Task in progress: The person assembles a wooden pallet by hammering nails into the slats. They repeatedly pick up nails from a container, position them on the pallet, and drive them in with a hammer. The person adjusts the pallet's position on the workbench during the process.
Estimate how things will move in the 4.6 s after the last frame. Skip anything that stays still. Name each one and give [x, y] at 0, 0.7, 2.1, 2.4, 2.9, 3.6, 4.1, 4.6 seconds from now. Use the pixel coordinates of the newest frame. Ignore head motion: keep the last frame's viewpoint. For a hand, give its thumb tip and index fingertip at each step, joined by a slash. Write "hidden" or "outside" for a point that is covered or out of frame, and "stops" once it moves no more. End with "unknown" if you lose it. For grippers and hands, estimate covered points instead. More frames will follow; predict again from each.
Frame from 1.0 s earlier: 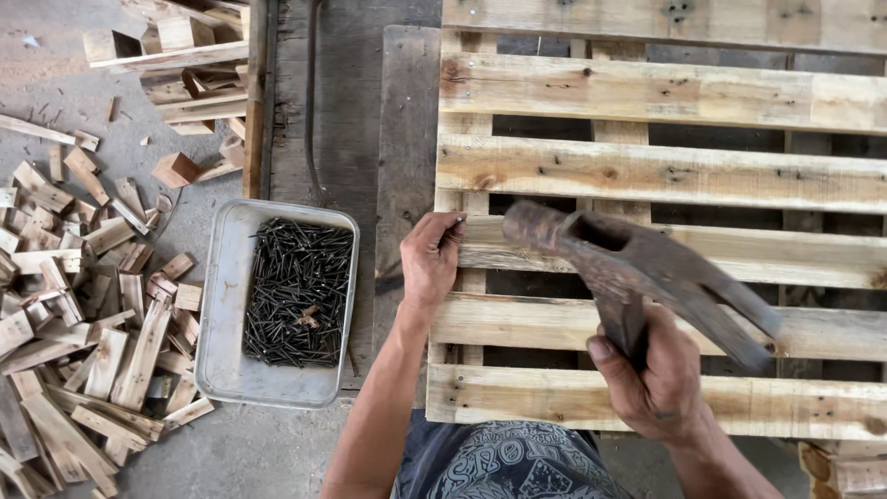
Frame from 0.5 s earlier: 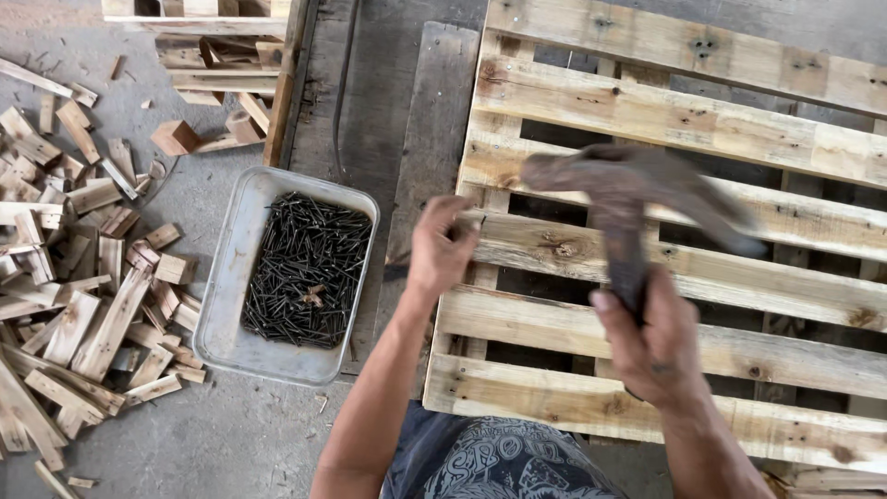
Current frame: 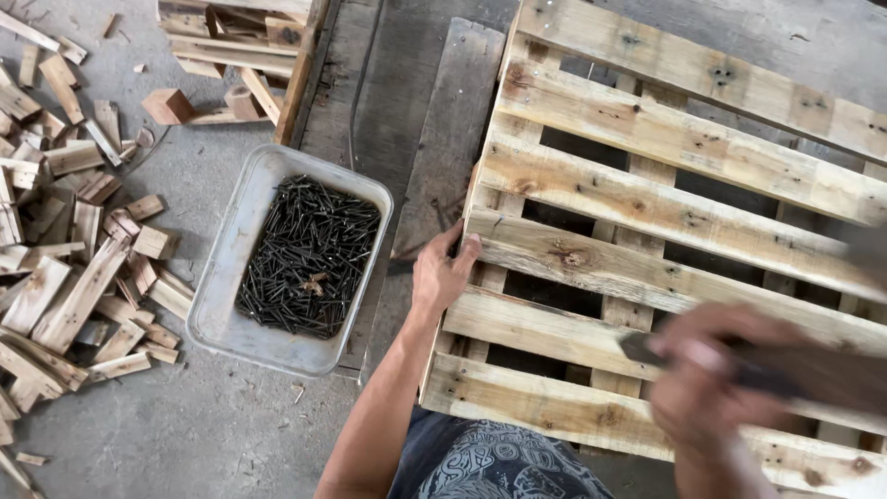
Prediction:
rusty claw hammer: [818, 371] [586, 230] [807, 309] [664, 209] [579, 246] [565, 339] [548, 354] [542, 356]
dark steel nail: hidden hidden hidden hidden hidden [419, 309] [466, 307] [469, 300]
left hand: [478, 236]/[457, 221] [488, 238]/[449, 212] [496, 225]/[452, 214] [493, 221]/[451, 210] [492, 227]/[452, 219] [433, 304]/[407, 272] [460, 305]/[461, 296] [464, 302]/[464, 291]
right hand: [709, 342]/[733, 327] [578, 287]/[596, 286] [785, 320]/[778, 301] [655, 285]/[663, 287] [584, 305]/[607, 304] [566, 390]/[583, 372] [543, 395]/[563, 388] [540, 402]/[558, 391]

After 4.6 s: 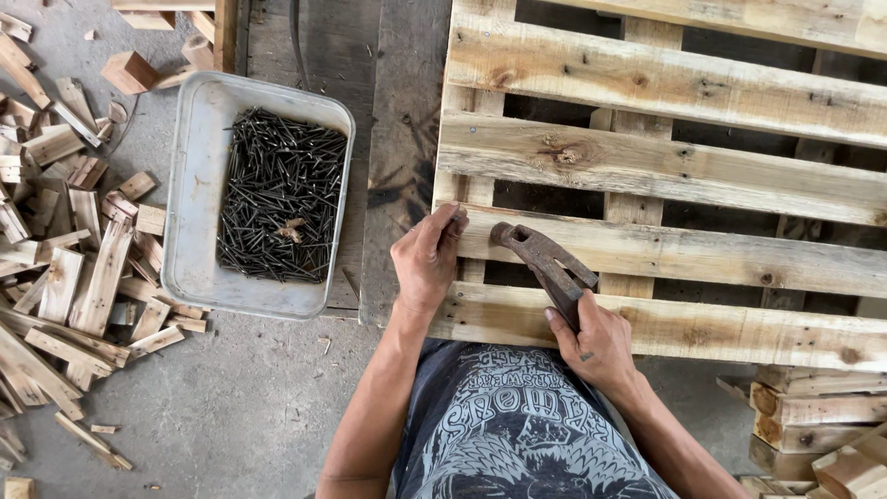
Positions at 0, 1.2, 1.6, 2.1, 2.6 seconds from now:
rusty claw hammer: [550, 268] [742, 283] [644, 217] [600, 199] [575, 198]
left hand: [456, 219]/[453, 206] [442, 215]/[415, 192] [444, 212]/[437, 211] [443, 215]/[438, 209] [446, 202]/[438, 199]
right hand: [552, 314]/[571, 301] [633, 331]/[642, 321] [622, 300]/[630, 292] [596, 279]/[607, 269] [573, 273]/[590, 267]

